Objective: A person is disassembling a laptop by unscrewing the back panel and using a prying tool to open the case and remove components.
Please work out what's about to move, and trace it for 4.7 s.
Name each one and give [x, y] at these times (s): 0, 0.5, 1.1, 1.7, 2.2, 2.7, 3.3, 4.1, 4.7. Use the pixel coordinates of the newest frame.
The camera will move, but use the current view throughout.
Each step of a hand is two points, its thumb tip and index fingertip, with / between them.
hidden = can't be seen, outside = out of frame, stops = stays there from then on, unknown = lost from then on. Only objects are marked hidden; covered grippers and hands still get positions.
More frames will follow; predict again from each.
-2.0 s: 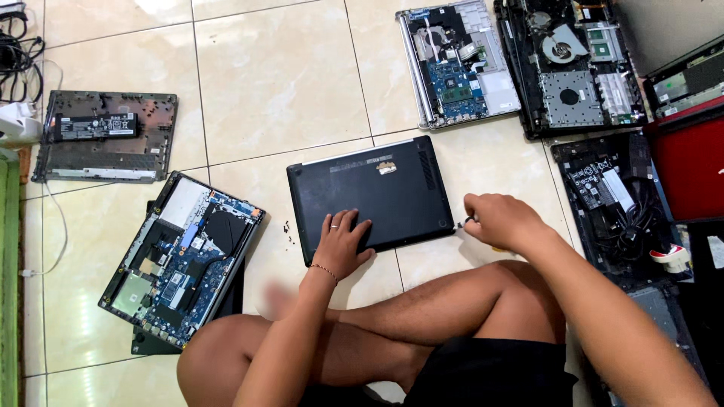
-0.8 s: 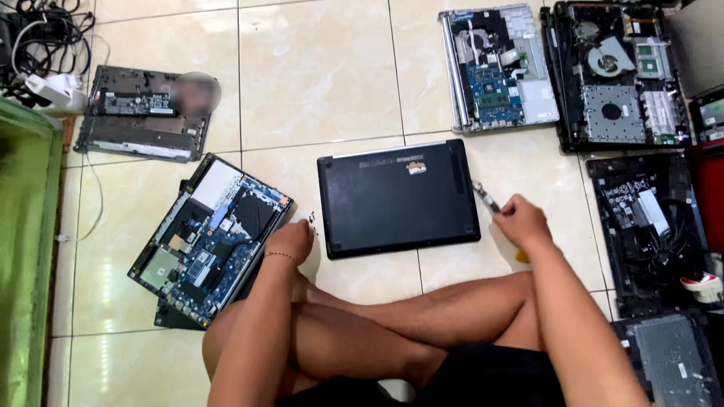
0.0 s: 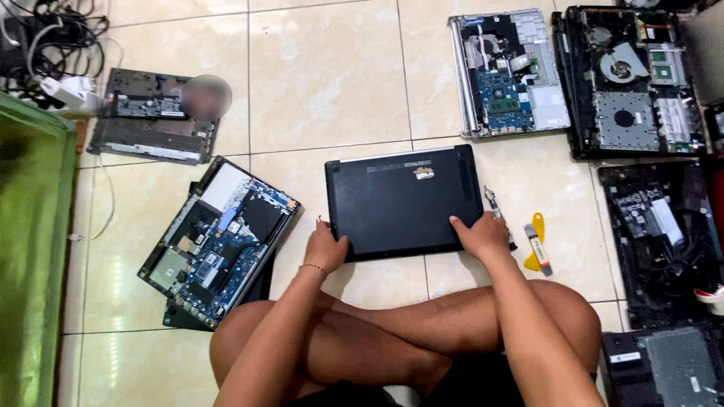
black laptop with silver lid: [405, 202] [407, 205] [363, 198] [374, 176] [458, 255] [439, 238] [421, 242] [412, 227] [414, 230]
left hand: [344, 236]/[328, 229] [352, 225]/[334, 230] [356, 212]/[325, 201] [359, 235]/[346, 222] [385, 296]/[389, 264] [387, 266]/[360, 249] [379, 242]/[360, 233] [383, 227]/[363, 220] [383, 230]/[363, 221]
right hand: [453, 216]/[486, 216] [473, 209]/[491, 215] [421, 239]/[421, 259] [424, 238]/[427, 231] [487, 210]/[474, 209] [518, 235]/[491, 234] [483, 204]/[490, 197] [471, 184]/[470, 171] [444, 188]/[457, 174]

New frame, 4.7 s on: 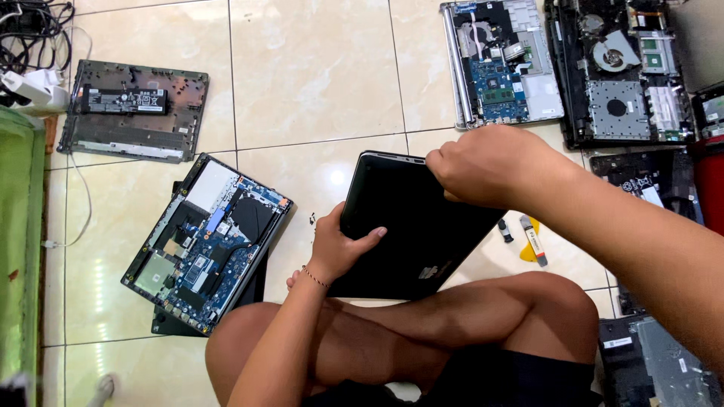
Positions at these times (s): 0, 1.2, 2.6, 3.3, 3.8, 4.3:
black laptop with silver lid: [416, 226] [437, 233] [422, 187] [399, 170] [407, 177] [410, 198]
left hand: [382, 225]/[361, 217] [464, 248]/[455, 227] [419, 183]/[407, 156] [404, 151]/[395, 123] [410, 152]/[399, 136] [421, 167]/[403, 160]
right hand: [447, 181]/[459, 166] [501, 247]/[520, 226] [501, 218]/[504, 192] [473, 190]/[476, 176] [479, 195]/[480, 185] [483, 211]/[488, 206]

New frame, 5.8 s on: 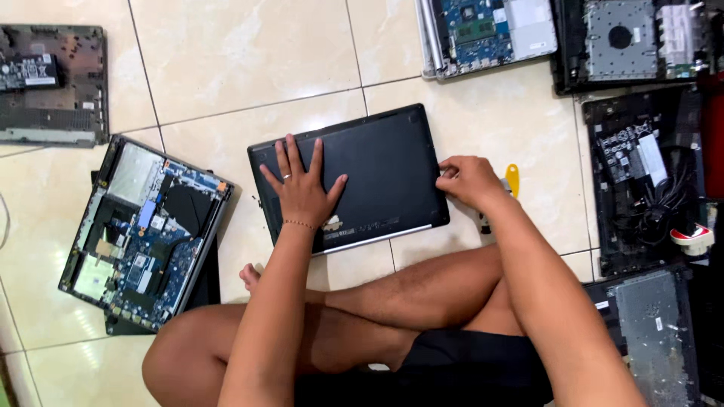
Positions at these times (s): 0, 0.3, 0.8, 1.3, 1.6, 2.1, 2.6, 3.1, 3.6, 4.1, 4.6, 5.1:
black laptop with silver lid: [351, 181] [351, 181] [351, 181] [351, 181] [351, 181] [351, 181] [351, 181] [351, 181] [351, 181] [351, 181] [359, 188] [388, 182]
black and silver screwdriver: [484, 220] [484, 220] [484, 220] [480, 205] [489, 204] stops
silver hard drive caddy: hidden hidden [442, 179] [443, 182] [443, 181] [456, 180] [466, 175] [472, 167] [223, 222] [215, 245] [215, 252] [234, 233]
left hand: [345, 179]/[321, 143] [345, 179]/[322, 142] [344, 179]/[323, 143] [341, 177]/[320, 143] [342, 179]/[321, 144] [341, 179]/[320, 145] [341, 180]/[320, 145] [347, 169]/[330, 149] [206, 219]/[203, 206] [188, 250]/[190, 242] [188, 257]/[188, 245] [213, 246]/[208, 228]
right hand: [435, 182]/[440, 169] [436, 183]/[443, 169] [444, 179]/[450, 170] [472, 170]/[470, 170] [442, 179]/[448, 177] [479, 174]/[481, 172] [491, 170]/[497, 165] [504, 170]/[512, 163] [479, 163]/[479, 151] [446, 169]/[449, 151] [339, 265]/[303, 220] [367, 258]/[337, 211]

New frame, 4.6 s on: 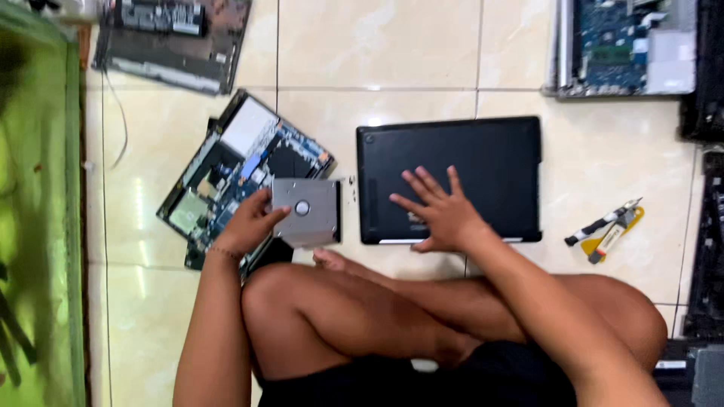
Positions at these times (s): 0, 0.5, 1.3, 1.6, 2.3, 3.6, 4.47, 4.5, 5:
black laptop with silver lid: [449, 181] [483, 181] [480, 182] [480, 182] [480, 182] [481, 185] [482, 191] stops
silver hard drive caddy: [305, 210] [323, 197] [355, 120] stops
left hand: [286, 209]/[285, 198] [306, 204]/[303, 187] [356, 141]/[374, 127] [364, 142]/[378, 132] [355, 153]/[363, 140] [427, 189]/[422, 147] [433, 171]/[413, 139] stops
right hand: [415, 251]/[392, 199] [444, 250]/[425, 198] [345, 197]/[345, 189] [352, 202]/[354, 203] [360, 203]/[358, 209] [488, 178]/[499, 120] [474, 179]/[477, 128] stops

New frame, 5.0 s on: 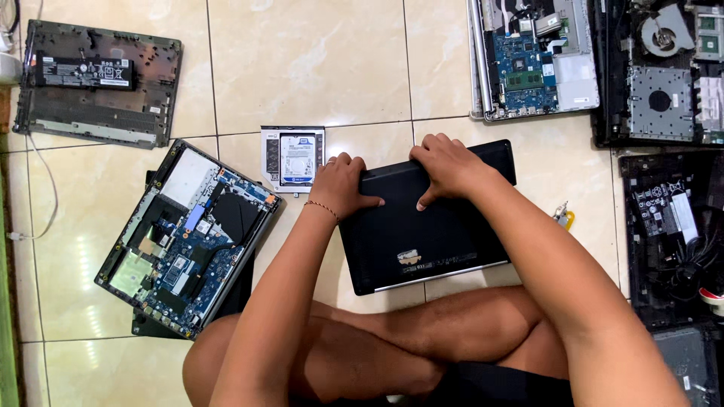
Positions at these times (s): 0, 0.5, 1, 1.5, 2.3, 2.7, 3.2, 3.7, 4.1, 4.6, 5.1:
left hand: [381, 206]/[360, 174] [363, 199]/[346, 176] [341, 196]/[334, 171] [352, 228]/[336, 216] [340, 234]/[334, 211] [347, 232]/[334, 214] [360, 235]/[338, 218] [363, 238]/[336, 216] stops
right hand: [419, 210]/[413, 158] [495, 171]/[513, 175] [493, 182]/[510, 178] [496, 214]/[512, 214] [500, 210]/[512, 210] [501, 215]/[513, 213] [499, 223]/[509, 218] [502, 224]/[513, 216] [512, 270]/[520, 258] [508, 261]/[519, 241] [498, 254]/[512, 235]

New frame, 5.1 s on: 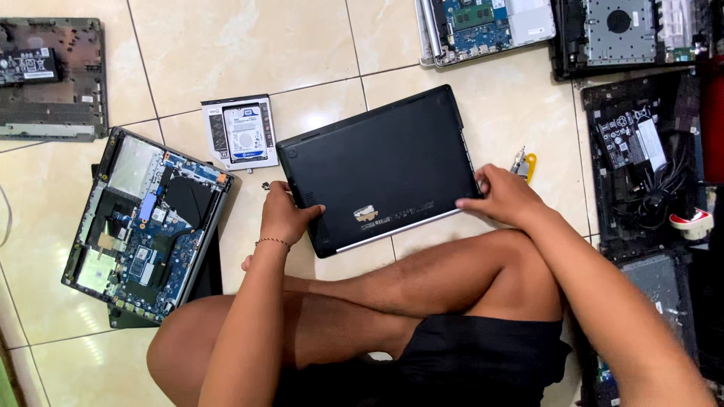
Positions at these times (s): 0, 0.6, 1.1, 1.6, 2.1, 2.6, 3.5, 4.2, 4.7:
black and silver screwdriver: [517, 165] [517, 165] [517, 165] [517, 165] [517, 165] [489, 190] [465, 202] stops
yellow plastic pry tool: [528, 168] [528, 168] [528, 168] [528, 168] [528, 168] [508, 184] [490, 153] [262, 213] [263, 247]
left hand: [323, 212]/[292, 192] [320, 211]/[291, 193] [311, 194]/[291, 195] [308, 184]/[289, 183] [286, 184]/[286, 179] [306, 183]/[297, 177] [271, 182]/[289, 180] [292, 172]/[298, 180] [282, 168]/[289, 180]
right hand: [462, 208]/[477, 186] [467, 183]/[473, 167] [456, 131]/[462, 119] [458, 116]/[464, 110] [504, 175]/[535, 181] [519, 178]/[537, 166] [499, 154]/[513, 162] [281, 217]/[291, 205] [293, 251]/[295, 232]

